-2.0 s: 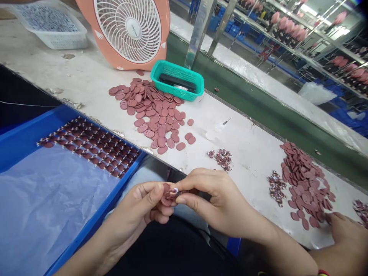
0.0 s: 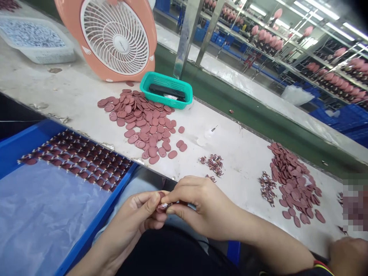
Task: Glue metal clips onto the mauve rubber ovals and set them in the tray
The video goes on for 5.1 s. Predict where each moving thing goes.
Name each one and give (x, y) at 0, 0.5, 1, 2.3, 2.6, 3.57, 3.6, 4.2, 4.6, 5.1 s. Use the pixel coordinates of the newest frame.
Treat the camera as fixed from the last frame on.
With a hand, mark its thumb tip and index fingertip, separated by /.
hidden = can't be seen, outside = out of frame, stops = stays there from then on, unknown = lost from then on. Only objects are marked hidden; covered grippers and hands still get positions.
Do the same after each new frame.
translucent glue bottle: (205, 138) (205, 138) (205, 138) (205, 138) (205, 138) (205, 138) (205, 138) (205, 138) (209, 139) (172, 191)
mauve rubber oval: (162, 202) hidden hidden (141, 184) (110, 189) (28, 166) (28, 165) (26, 160) stops
small metal clip: (164, 206) hidden hidden (137, 194) (112, 188) (30, 167) (31, 167) (26, 162) stops
mauve rubber oval: hidden hidden hidden hidden hidden hidden hidden (152, 161) (152, 160) (154, 216)
right hand: (168, 207)/(161, 209) (234, 112)/(231, 112) (239, 113)/(241, 113) (141, 197)/(135, 192) (114, 207)/(105, 202) (159, 178)/(149, 174) (159, 177)/(149, 174) (199, 144)/(219, 133) (202, 140)/(205, 138) (149, 214)/(160, 190)

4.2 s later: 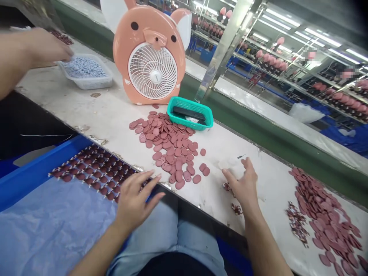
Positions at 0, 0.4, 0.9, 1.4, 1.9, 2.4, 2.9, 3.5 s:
translucent glue bottle: (228, 164) (239, 167) (215, 230) (246, 253) outside outside outside outside
mauve rubber oval: (179, 185) (179, 184) (195, 257) outside (207, 270) (215, 268) (204, 263) (202, 267)
left hand: (154, 188)/(153, 176) (171, 180)/(170, 179) (199, 255)/(190, 253) outside/(206, 266) (212, 271)/(208, 256) (224, 275)/(217, 251) (207, 272)/(205, 248) outside/(202, 249)
right hand: (225, 169)/(244, 158) (232, 168)/(233, 164) (198, 259)/(200, 227) (253, 255)/(231, 219) outside/(266, 252) outside unknown

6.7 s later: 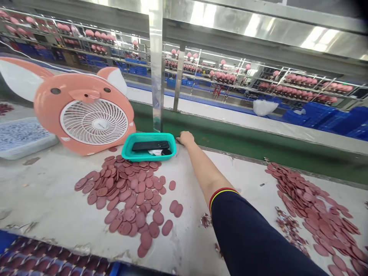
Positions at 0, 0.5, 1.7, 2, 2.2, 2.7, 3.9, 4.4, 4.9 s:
small metal clip: (178, 140) (186, 178) outside outside outside outside outside outside outside
right hand: (177, 134)/(180, 132) (184, 171)/(184, 173) outside outside outside outside outside outside outside

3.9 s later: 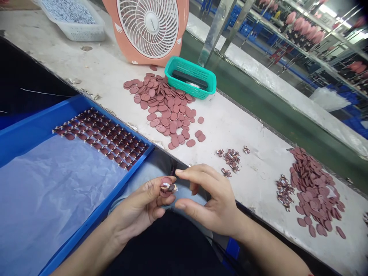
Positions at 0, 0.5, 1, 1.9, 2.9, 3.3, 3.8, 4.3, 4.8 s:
translucent glue bottle: hidden hidden hidden hidden (271, 154) (256, 152) (199, 172) (245, 201) (235, 213)
mauve rubber oval: (166, 186) (162, 184) (142, 162) (60, 134) (58, 130) stops
small metal clip: (169, 187) (165, 185) (134, 171) (60, 136) (58, 131) stops
mauve rubber oval: hidden hidden hidden hidden (152, 133) (154, 151) (170, 184) (171, 181) (172, 184)
left hand: (163, 185)/(168, 183) (158, 181)/(165, 182) (145, 172)/(140, 176) (72, 137)/(69, 137) (148, 143)/(151, 135) (144, 152)/(152, 154) (172, 187)/(171, 173) (168, 179)/(173, 168) (173, 185)/(174, 172)
right hand: (175, 203)/(175, 176) (169, 191)/(163, 180) (145, 174)/(141, 168) (182, 174)/(175, 169) (258, 150)/(274, 153) (237, 153)/(237, 152) (186, 177)/(186, 167) (254, 215)/(238, 184) (241, 238)/(229, 197)

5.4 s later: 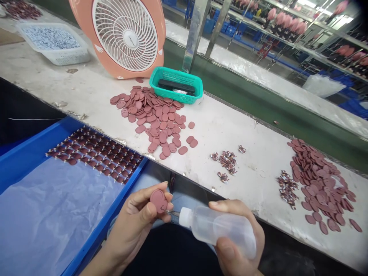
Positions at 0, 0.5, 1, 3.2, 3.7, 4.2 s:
translucent glue bottle: (220, 229) (217, 225) (220, 221) (222, 167) (213, 161) (238, 128)
mauve rubber oval: (159, 201) (158, 201) (158, 202) hidden (184, 169) (163, 170)
right hand: (223, 247)/(215, 209) (220, 236)/(213, 205) (220, 236)/(216, 202) (228, 169)/(233, 158) (208, 165)/(218, 144) (237, 126)/(240, 123)

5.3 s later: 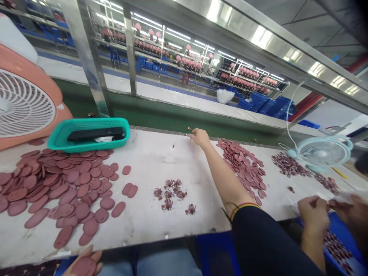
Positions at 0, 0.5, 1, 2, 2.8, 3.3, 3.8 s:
small metal clip: (189, 129) (187, 131) (181, 185) outside outside outside outside
right hand: (190, 136)/(193, 134) (186, 135)/(188, 134) (189, 159)/(186, 159) outside outside outside outside

